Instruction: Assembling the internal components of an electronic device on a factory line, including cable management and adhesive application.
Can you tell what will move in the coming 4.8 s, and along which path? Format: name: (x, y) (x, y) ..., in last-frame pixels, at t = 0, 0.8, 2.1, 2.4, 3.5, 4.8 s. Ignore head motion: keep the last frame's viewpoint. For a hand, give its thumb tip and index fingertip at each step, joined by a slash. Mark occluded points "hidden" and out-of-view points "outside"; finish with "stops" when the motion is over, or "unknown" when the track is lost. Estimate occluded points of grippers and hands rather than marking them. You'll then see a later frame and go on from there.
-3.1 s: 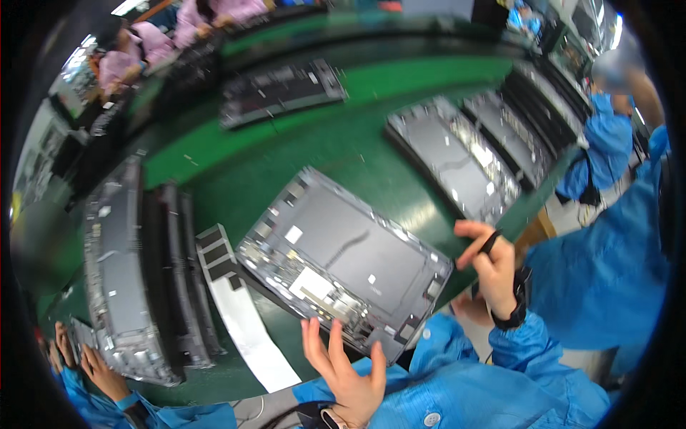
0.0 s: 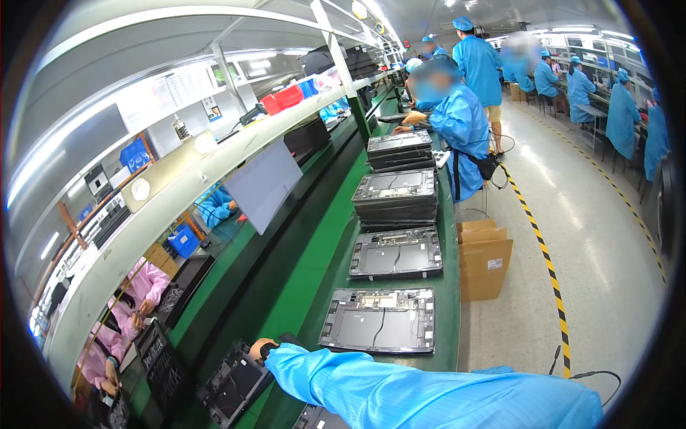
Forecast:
open gray tablet chassis: (319, 420) (319, 420) (319, 420) (319, 420) (374, 418) (372, 427)
open gray tablet chassis: (234, 385) (305, 286) (429, 250) stops
black tweezers: hidden hidden (496, 225) (495, 259) (428, 396) (440, 405)
right hand: (254, 357)/(258, 358) (357, 255)/(357, 257) (480, 240)/(474, 231) (482, 275)/(472, 268) (433, 428)/(419, 428) outside/(424, 428)

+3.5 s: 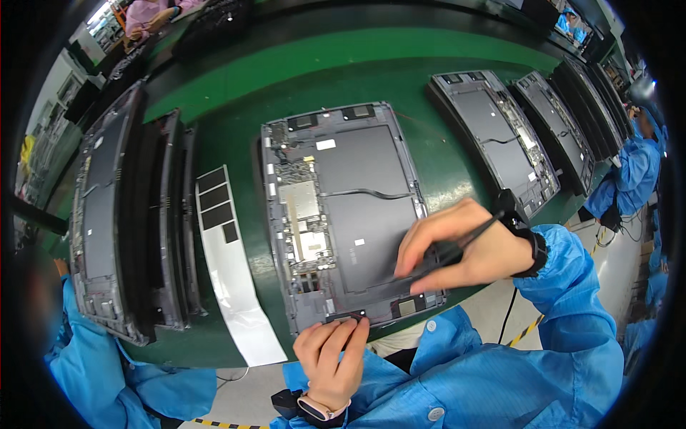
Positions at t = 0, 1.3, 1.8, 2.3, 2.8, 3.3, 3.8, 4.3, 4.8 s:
open gray tablet chassis: (348, 214) (365, 210) stops
black tweezers: (463, 242) (460, 273) (465, 266) (464, 265) (469, 270) (467, 272) (460, 272) stops
left hand: (355, 335)/(364, 326) (393, 336)/(391, 316) (386, 332)/(391, 314) (375, 345)/(387, 323) (369, 345)/(387, 317) (367, 349)/(380, 319) (389, 355)/(388, 325) (380, 359)/(386, 323) (378, 356)/(389, 333)
right hand: (414, 295)/(402, 275) (402, 296)/(409, 283) (403, 287)/(409, 278) (406, 287)/(411, 275) (405, 289)/(412, 279) (412, 282)/(416, 274) (410, 284)/(410, 275) (405, 289)/(409, 279) (403, 290)/(408, 283)

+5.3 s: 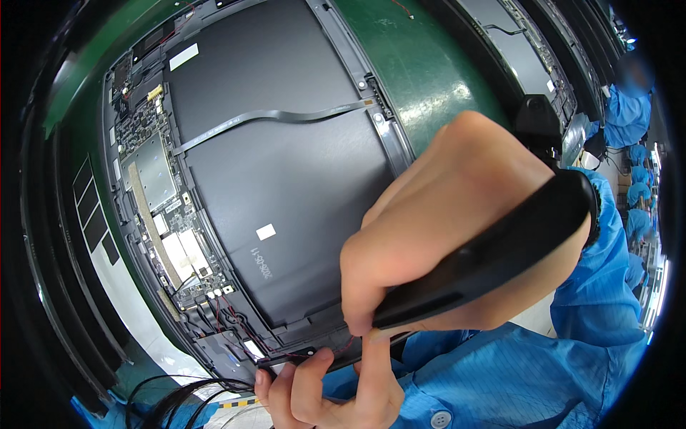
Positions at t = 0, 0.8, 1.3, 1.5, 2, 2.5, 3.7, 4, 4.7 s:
open gray tablet chassis: (259, 174) (268, 169) (266, 170) (267, 170) (273, 174) (276, 169) (276, 174) (272, 177) (278, 174)
black tweezers: (485, 263) (474, 266) (449, 250) (438, 248) (414, 257) (377, 270) (472, 270) (461, 276) (398, 307)
left hand: (333, 367)/(360, 324) (372, 356)/(376, 330) (370, 349)/(376, 314) (383, 361)/(383, 321) (381, 350)/(383, 313) (386, 340)/(391, 307) (402, 334)/(394, 307) (396, 335)/(392, 307) (394, 333)/(389, 304)
right hand: (369, 329)/(368, 314) (381, 317)/(374, 308) (368, 323)/(364, 313) (366, 309)/(365, 306) (352, 321)/(349, 317) (347, 327)/(338, 323) (355, 344)/(353, 321) (354, 351)/(349, 332) (317, 353)/(301, 347)

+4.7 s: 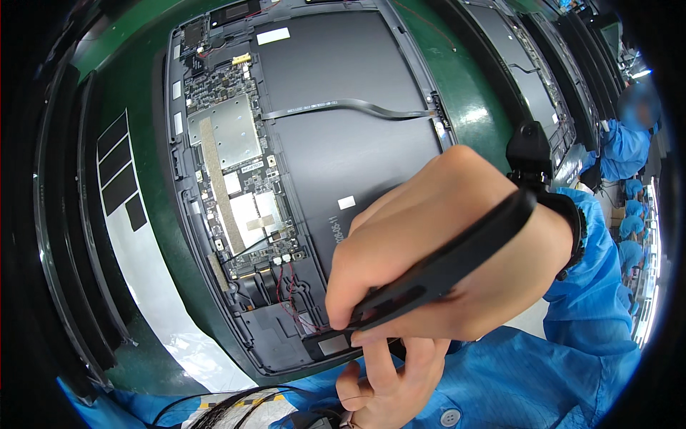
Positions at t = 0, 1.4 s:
black tweezers: (442, 270) (415, 240)
left hand: (409, 323)/(412, 291) (423, 314)/(428, 292)
right hand: (365, 320)/(354, 311) (345, 321)/(334, 303)

